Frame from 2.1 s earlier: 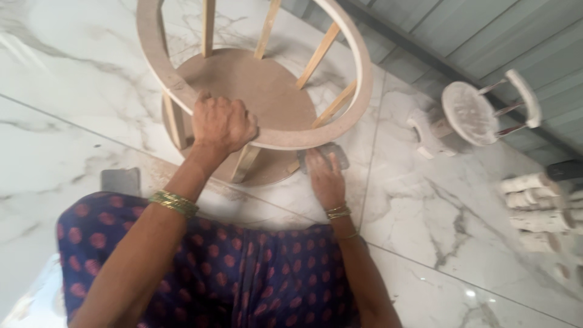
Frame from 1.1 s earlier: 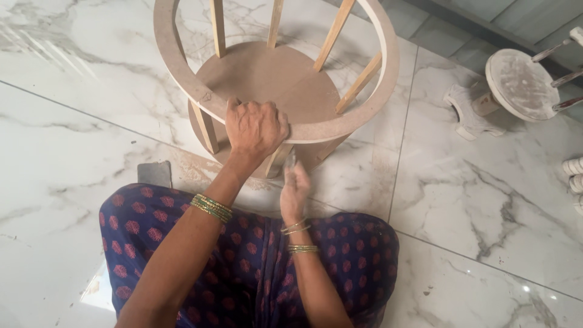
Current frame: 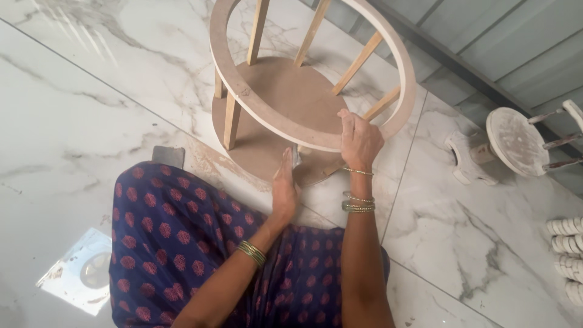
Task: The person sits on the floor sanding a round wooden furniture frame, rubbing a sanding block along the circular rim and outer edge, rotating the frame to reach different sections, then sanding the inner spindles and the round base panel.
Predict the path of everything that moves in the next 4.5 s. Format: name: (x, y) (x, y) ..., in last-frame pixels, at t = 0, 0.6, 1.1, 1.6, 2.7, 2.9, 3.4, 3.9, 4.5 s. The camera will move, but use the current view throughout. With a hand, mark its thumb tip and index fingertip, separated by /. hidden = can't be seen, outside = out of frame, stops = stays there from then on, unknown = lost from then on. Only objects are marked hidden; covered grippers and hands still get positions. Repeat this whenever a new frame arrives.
grey sandpaper disc: (293, 158) (284, 162) (286, 162) (286, 161) (281, 161) (279, 169) (278, 163) (277, 167) (213, 146)
left hand: (288, 179)/(286, 147) (280, 171)/(291, 147) (278, 170)/(294, 161) (279, 168)/(292, 163) (279, 168)/(286, 162) (274, 173)/(285, 166) (276, 171)/(284, 164) (274, 168)/(273, 174) (212, 155)/(211, 148)
right hand: (345, 109)/(340, 114) (344, 114)/(340, 117) (344, 117)/(340, 121) stops

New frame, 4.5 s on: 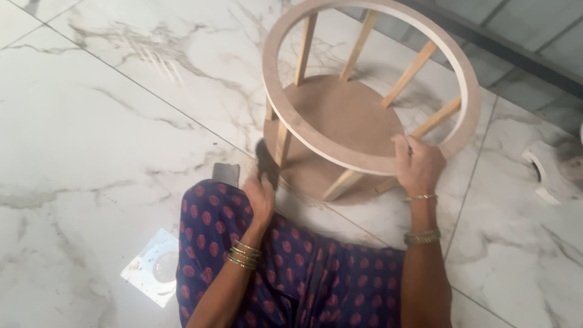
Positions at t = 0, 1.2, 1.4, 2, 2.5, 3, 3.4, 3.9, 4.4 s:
grey sandpaper disc: (266, 162) (275, 139) (275, 142) (272, 144) (277, 144) (277, 160) (283, 154) (281, 152) (293, 161)
left hand: (265, 171)/(264, 164) (276, 148)/(286, 142) (274, 152)/(283, 146) (270, 152)/(277, 145) (278, 154)/(290, 147) (284, 166)/(280, 159) (293, 177)/(275, 152) (296, 180)/(276, 153) (311, 181)/(301, 157)
right hand: (400, 137)/(396, 137) (406, 141)/(399, 141) stops

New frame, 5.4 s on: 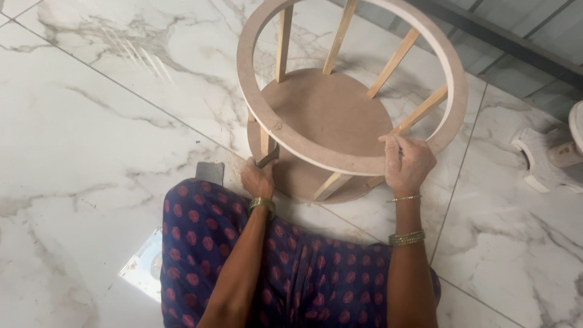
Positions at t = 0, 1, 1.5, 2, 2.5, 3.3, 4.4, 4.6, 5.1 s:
round wooden frame with spindles: (340, 102) (366, 121) stops
grey sandpaper disc: (268, 158) (330, 223) (283, 146) (280, 142) (280, 142) (274, 165) (278, 161) (280, 170) (284, 173)
left hand: (278, 160)/(261, 164) (335, 221)/(332, 211) (292, 174)/(275, 142) (293, 175)/(277, 145) (294, 177)/(279, 145) (277, 165)/(281, 159) (277, 167)/(279, 160) (281, 181)/(280, 162) (291, 193)/(284, 162)
right hand: (390, 137)/(382, 137) (438, 149)/(442, 141) (421, 155)/(421, 152) (424, 155)/(424, 151) (427, 156)/(425, 151) (430, 157)/(427, 152) (434, 163)/(429, 155) (434, 160)/(430, 153) (436, 152)/(431, 147)

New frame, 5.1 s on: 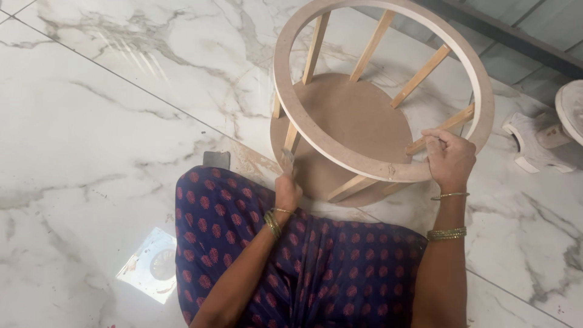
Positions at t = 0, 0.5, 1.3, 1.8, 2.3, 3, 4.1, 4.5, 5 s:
round wooden frame with spindles: (367, 109) (367, 107) (369, 110) (369, 111) (384, 108) (393, 111) (356, 94) stops
grey sandpaper disc: (287, 162) (311, 176) (299, 163) (297, 169) (318, 151) hidden (373, 183) (367, 188) (354, 199)
left hand: (294, 181)/(287, 152) (312, 182)/(316, 184) (329, 103)/(324, 107) (328, 99)/(324, 100) (369, 112)/(357, 114) (399, 138)/(386, 135) (370, 162)/(337, 144) (369, 158)/(337, 140) (371, 158)/(339, 138)
right hand: (433, 135)/(428, 131) (307, 192)/(312, 172) (298, 160)/(292, 151) (292, 161)/(297, 148) (320, 168)/(320, 166) (335, 176)/(341, 169) (371, 180)/(380, 166) (366, 184)/(374, 168) (356, 192)/(363, 177)

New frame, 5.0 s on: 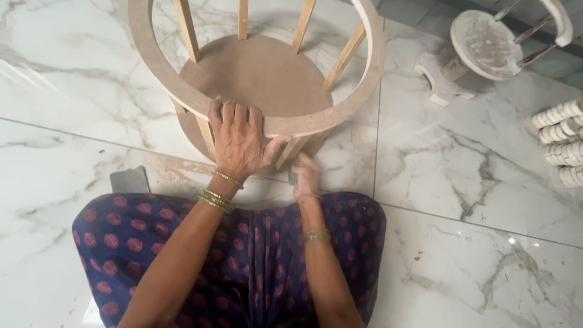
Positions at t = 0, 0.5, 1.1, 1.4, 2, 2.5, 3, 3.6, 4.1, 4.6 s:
grey sandpaper disc: (295, 173) (291, 163) (294, 153) (302, 146) (303, 143) (306, 139) (277, 161) (285, 166) (305, 175) (258, 144)
left hand: (290, 134)/(253, 121) (291, 131)/(256, 116) (289, 139)/(256, 126) (289, 143)/(253, 132) (290, 141)/(256, 125) (292, 139)/(257, 125) (291, 137)/(260, 121) (289, 136)/(262, 115) (285, 180)/(275, 177) (268, 154)/(249, 130)
right hand: (295, 166)/(298, 149) (292, 158)/(303, 144) (297, 149)/(316, 142) (272, 145)/(318, 146) (260, 139)/(318, 143) (254, 144)/(318, 140) (251, 156)/(304, 153) (267, 164)/(298, 157) (307, 193)/(311, 178) (352, 106)/(355, 96)

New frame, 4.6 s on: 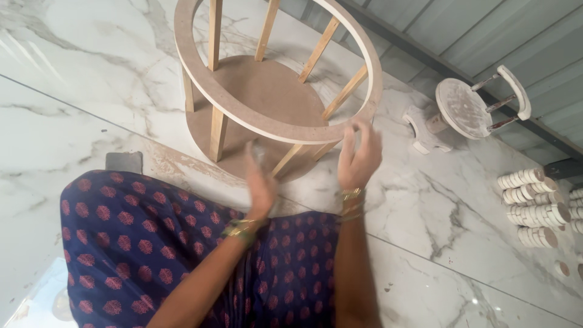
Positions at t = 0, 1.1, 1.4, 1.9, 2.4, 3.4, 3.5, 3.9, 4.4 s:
grey sandpaper disc: (257, 155) (274, 177) (304, 165) (290, 168) (270, 180) (214, 120) (216, 124) (205, 141) (211, 149)
left hand: (263, 166)/(251, 140) (286, 187)/(271, 161) (303, 190)/(293, 156) (294, 187)/(288, 155) (267, 197)/(258, 177) (241, 154)/(211, 123) (241, 157)/(210, 125) (207, 143)/(209, 126) (211, 153)/(215, 138)
right hand: (349, 133)/(353, 126) (341, 122)/(329, 129) (343, 124)/(329, 129) (342, 123)/(329, 129) (336, 125)/(329, 129) (342, 125)/(329, 129) stops

